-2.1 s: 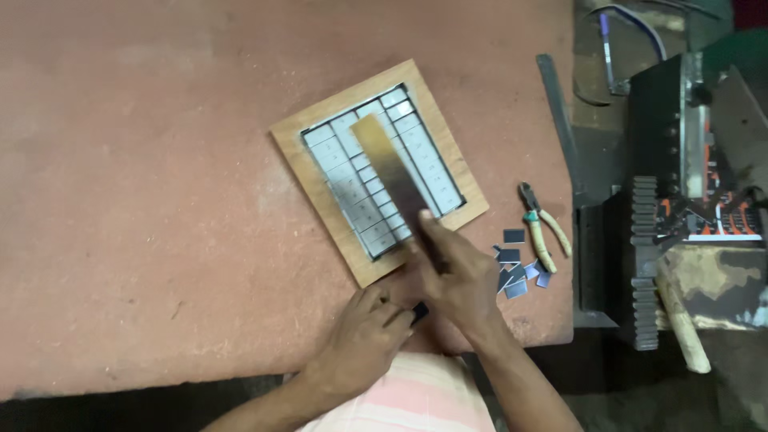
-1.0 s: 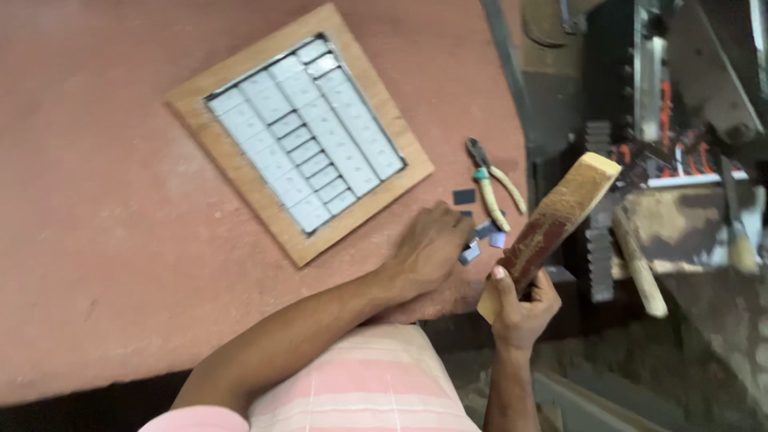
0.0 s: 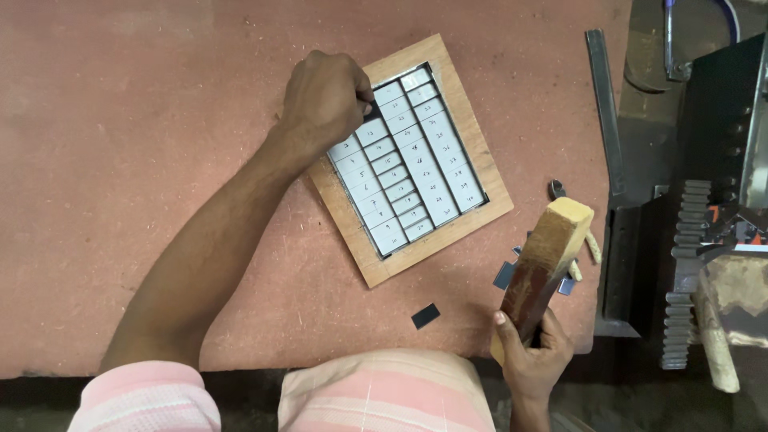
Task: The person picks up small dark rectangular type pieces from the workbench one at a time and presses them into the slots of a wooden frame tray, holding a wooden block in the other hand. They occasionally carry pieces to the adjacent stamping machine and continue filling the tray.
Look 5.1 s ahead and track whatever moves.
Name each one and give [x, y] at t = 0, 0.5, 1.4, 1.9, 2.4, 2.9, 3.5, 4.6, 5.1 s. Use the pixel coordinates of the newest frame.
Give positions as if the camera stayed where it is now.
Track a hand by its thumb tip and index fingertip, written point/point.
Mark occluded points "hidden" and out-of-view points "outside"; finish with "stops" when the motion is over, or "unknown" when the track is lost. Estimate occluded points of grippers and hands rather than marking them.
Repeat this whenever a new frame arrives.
long wooden block: [540, 274] [514, 250] [455, 141] [420, 142] [462, 127] [410, 161] [442, 155] [418, 168] [608, 403]
small dark rectangular piece: [371, 113] [386, 108] [353, 119] [365, 122] [362, 124] [368, 128] stops
left hand: [359, 101]/[369, 97] [377, 104]/[381, 93] [352, 126]/[351, 110] [355, 122]/[345, 106] [357, 135]/[346, 92] [327, 226]/[333, 197] [335, 224]/[337, 216] [336, 220]/[335, 216] [479, 270]/[494, 262]
right hand: [500, 312]/[511, 312] [481, 299]/[492, 292] [434, 214]/[474, 164] [425, 211]/[445, 159] [434, 215]/[486, 163] [415, 220]/[442, 168] [437, 229]/[467, 186] [437, 230]/[463, 190] [548, 351]/[562, 349]

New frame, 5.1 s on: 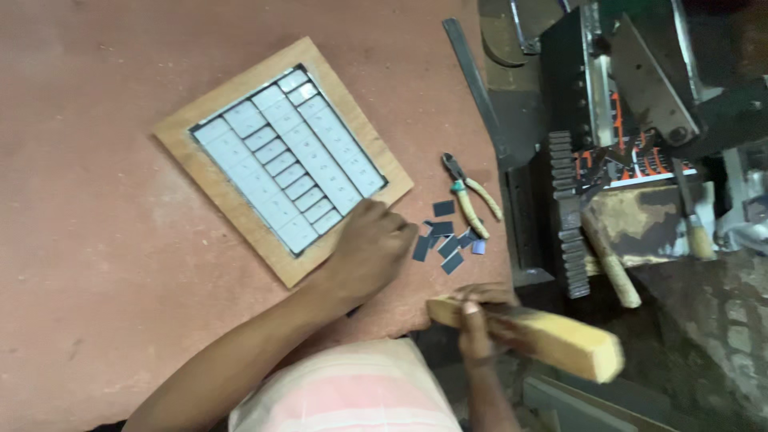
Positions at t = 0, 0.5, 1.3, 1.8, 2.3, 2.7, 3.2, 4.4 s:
long wooden block: [528, 334] [517, 320] [514, 285] [511, 284] [511, 287] [511, 287] [508, 290] [300, 130]
small dark rectangular piece: hidden hidden hidden [262, 88] [250, 103] [250, 101] [225, 60] [234, 108]
left hand: [396, 244]/[408, 234] [452, 229]/[449, 224] [458, 222]/[454, 204] [267, 94]/[269, 85] [246, 100]/[247, 92] [239, 101]/[244, 95] [232, 80]/[234, 53] [238, 114]/[218, 96]
right hand: [472, 303]/[484, 298] [456, 296]/[465, 289] [457, 276]/[483, 263] [455, 276]/[474, 267] [455, 276]/[478, 267] [455, 277]/[473, 270] [453, 280]/[466, 275] [327, 192]/[334, 134]

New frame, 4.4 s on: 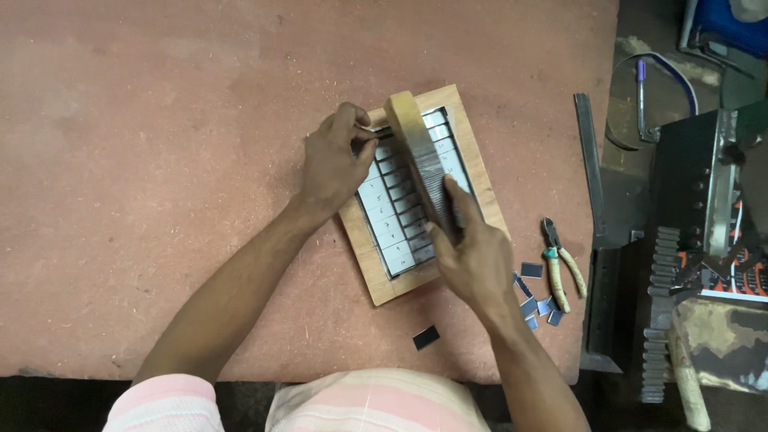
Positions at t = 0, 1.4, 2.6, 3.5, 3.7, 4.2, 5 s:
long wooden block: [425, 168] [465, 143] [484, 160] [413, 190] [469, 181] [415, 192] [451, 180]
left hand: [373, 140]/[363, 121] [376, 144]/[369, 127] [353, 228]/[350, 226] [350, 221]/[348, 219] [345, 221]/[346, 215] [347, 225]/[345, 219] [349, 215]/[349, 211]
right hand: [431, 229]/[453, 180] [447, 213]/[488, 166] [451, 235]/[494, 193] [438, 251]/[450, 211] [447, 246]/[474, 211] [433, 262]/[445, 224] [451, 245]/[477, 203]

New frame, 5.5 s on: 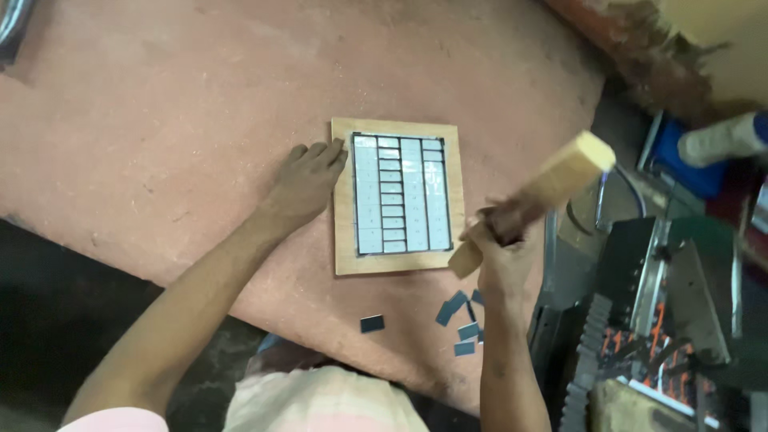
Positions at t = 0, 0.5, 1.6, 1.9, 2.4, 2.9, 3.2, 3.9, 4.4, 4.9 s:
long wooden block: [532, 202] [522, 149] [441, 71] [469, 86] [507, 177] [505, 367] [484, 390] outside outside [481, 409]
small dark rectangular piece: [445, 314] [445, 314] [445, 314] [445, 314] [445, 314] [445, 314] [445, 314] [447, 319] [407, 231] [369, 144]
left hand: [330, 171]/[352, 141] [343, 177]/[346, 141] [351, 197]/[346, 153] [350, 194]/[340, 143] [354, 185]/[345, 134] [353, 181]/[348, 143] [358, 273]/[366, 260] [446, 330]/[458, 305] [439, 314]/[457, 309] [362, 142]/[366, 140]
right hand: [472, 223]/[496, 201] [544, 133]/[551, 112] [438, 64]/[440, 53] [468, 73]/[474, 62] [501, 171]/[504, 154] [494, 374]/[495, 353] [458, 382]/[467, 365] outside/[452, 425] outside/[472, 410] [455, 395]/[463, 381]

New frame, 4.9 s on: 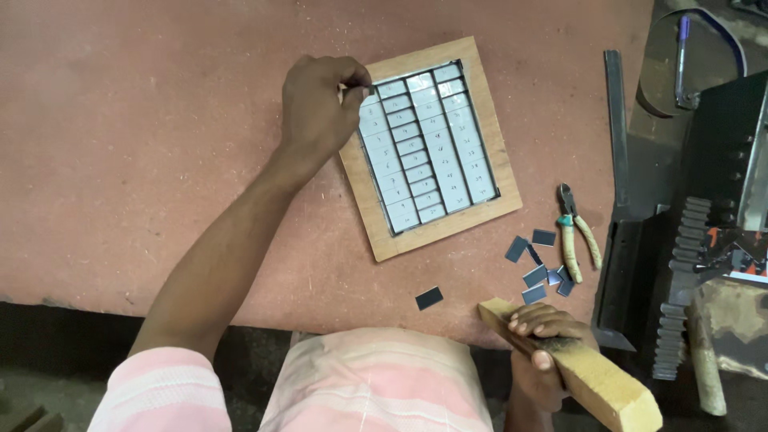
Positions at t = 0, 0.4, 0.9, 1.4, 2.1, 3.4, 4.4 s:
long wooden block: [570, 362] [573, 368] [575, 366] [537, 247] [477, 180] [452, 172] [578, 347]
small dark rectangular piece: [368, 90] [370, 95] [370, 97] [372, 74] [369, 104] stops
small dark rectangular piece: [516, 248] [516, 248] [516, 248] hidden hidden hidden [415, 139]
left hand: [360, 91]/[363, 87] [362, 90]/[367, 82] [365, 85]/[373, 75] [377, 72]/[376, 58] [365, 104]/[373, 93] [340, 173]/[339, 140] [412, 148]/[417, 133]
right hand: [537, 353]/[543, 333] [544, 356]/[546, 339] [550, 354]/[552, 334] [481, 286]/[493, 276] [454, 250]/[498, 209] [455, 244]/[494, 214] [501, 304]/[521, 301]

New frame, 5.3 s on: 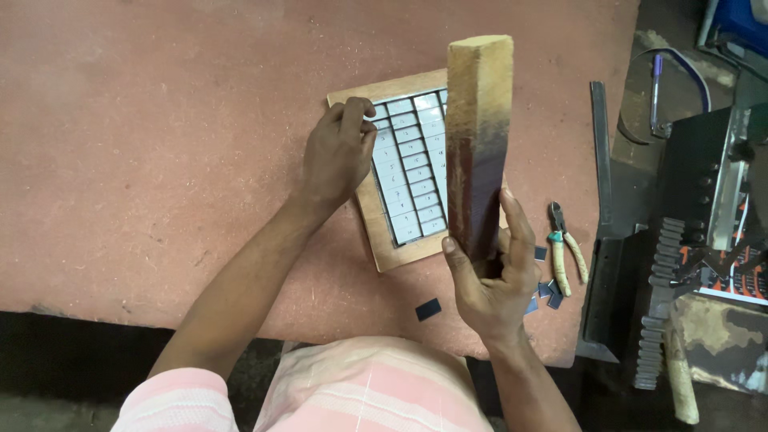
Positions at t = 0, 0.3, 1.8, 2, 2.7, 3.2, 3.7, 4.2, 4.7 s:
long wooden block: [476, 154] [458, 156] [412, 187] [418, 190] [564, 415] [570, 388] [516, 256] [433, 178] [480, 169]
small dark rectangular piece: [528, 289] [528, 289] [528, 289] [528, 289] [528, 289] [462, 222] [386, 144] [384, 139] [385, 145]
left hand: [375, 124]/[372, 103] [371, 124]/[367, 101] [328, 181]/[330, 143] [336, 181]/[343, 147] [526, 285]/[527, 279] [514, 276]/[536, 267] [376, 147]/[382, 137] [372, 143]/[371, 122] [379, 149]/[374, 126]
right hand: [450, 238]/[506, 192] [441, 223]/[491, 184] [423, 247]/[434, 206] [430, 252]/[441, 208] [524, 372]/[534, 368] [521, 346]/[535, 343] [476, 296]/[491, 285] [432, 240]/[456, 189] [456, 239]/[503, 194]

